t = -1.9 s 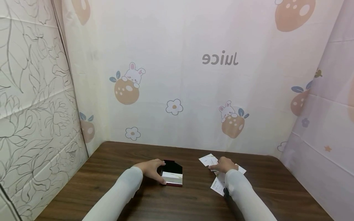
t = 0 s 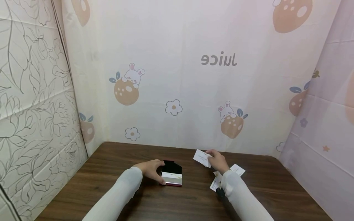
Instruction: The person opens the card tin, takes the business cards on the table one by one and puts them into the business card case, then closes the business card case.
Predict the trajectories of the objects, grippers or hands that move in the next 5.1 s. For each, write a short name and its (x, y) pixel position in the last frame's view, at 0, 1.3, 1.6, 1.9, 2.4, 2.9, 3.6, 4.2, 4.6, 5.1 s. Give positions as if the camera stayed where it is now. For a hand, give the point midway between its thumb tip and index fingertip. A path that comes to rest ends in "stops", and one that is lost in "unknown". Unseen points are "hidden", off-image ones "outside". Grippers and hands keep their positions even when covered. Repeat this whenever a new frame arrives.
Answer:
white business card: (202, 158) (172, 168) (171, 171) (170, 175) stops
right hand: (213, 156) (180, 165) (179, 169) (179, 176) (181, 176) (198, 162) (210, 159) (215, 162) (219, 164) (221, 165)

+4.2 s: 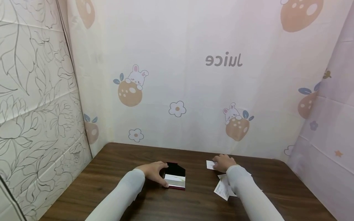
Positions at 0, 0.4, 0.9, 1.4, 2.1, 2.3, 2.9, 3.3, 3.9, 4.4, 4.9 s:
white business card: (214, 165) (216, 166) (216, 167) (216, 166) (213, 162) (211, 162) (192, 166) (179, 167) (174, 172) (175, 173) (174, 177)
right hand: (219, 165) (223, 167) (226, 169) (225, 168) (223, 160) (220, 160) (201, 163) (187, 165) (181, 169) (183, 170) (182, 178)

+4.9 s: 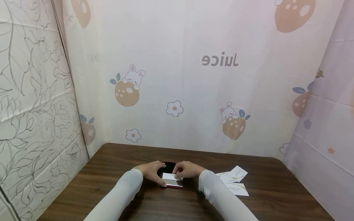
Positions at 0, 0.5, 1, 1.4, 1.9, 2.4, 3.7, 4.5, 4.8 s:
right hand: (180, 177) (180, 179) (180, 179) (183, 176) (201, 168) (222, 167) (246, 175) stops

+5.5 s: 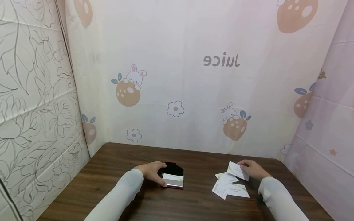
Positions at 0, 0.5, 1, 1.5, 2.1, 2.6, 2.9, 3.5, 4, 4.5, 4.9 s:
white business card: (238, 171) (223, 166) (197, 161) (179, 167) (174, 171) (173, 172) (172, 174) (172, 178) stops
right hand: (247, 167) (231, 162) (204, 158) (186, 162) (181, 166) (179, 168) (179, 174) (178, 179) (180, 178) (197, 176) (218, 176)

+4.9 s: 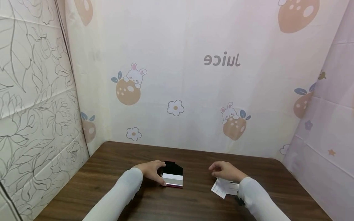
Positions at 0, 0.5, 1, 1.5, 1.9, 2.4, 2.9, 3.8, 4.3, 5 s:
white business card: (226, 180) (226, 180) (225, 176) (226, 177) (226, 177) (227, 177) (227, 177) (229, 175) (227, 173) (202, 169)
right hand: (217, 174) (232, 177) (233, 178) (233, 178) (234, 179) (234, 179) (235, 179) (235, 174) (234, 171) (209, 166)

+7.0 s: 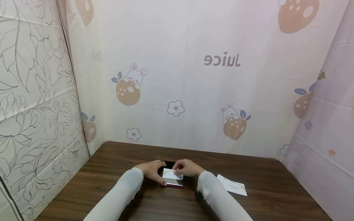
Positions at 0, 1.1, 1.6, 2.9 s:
right hand: (179, 174) (178, 178) (187, 173) (235, 186)

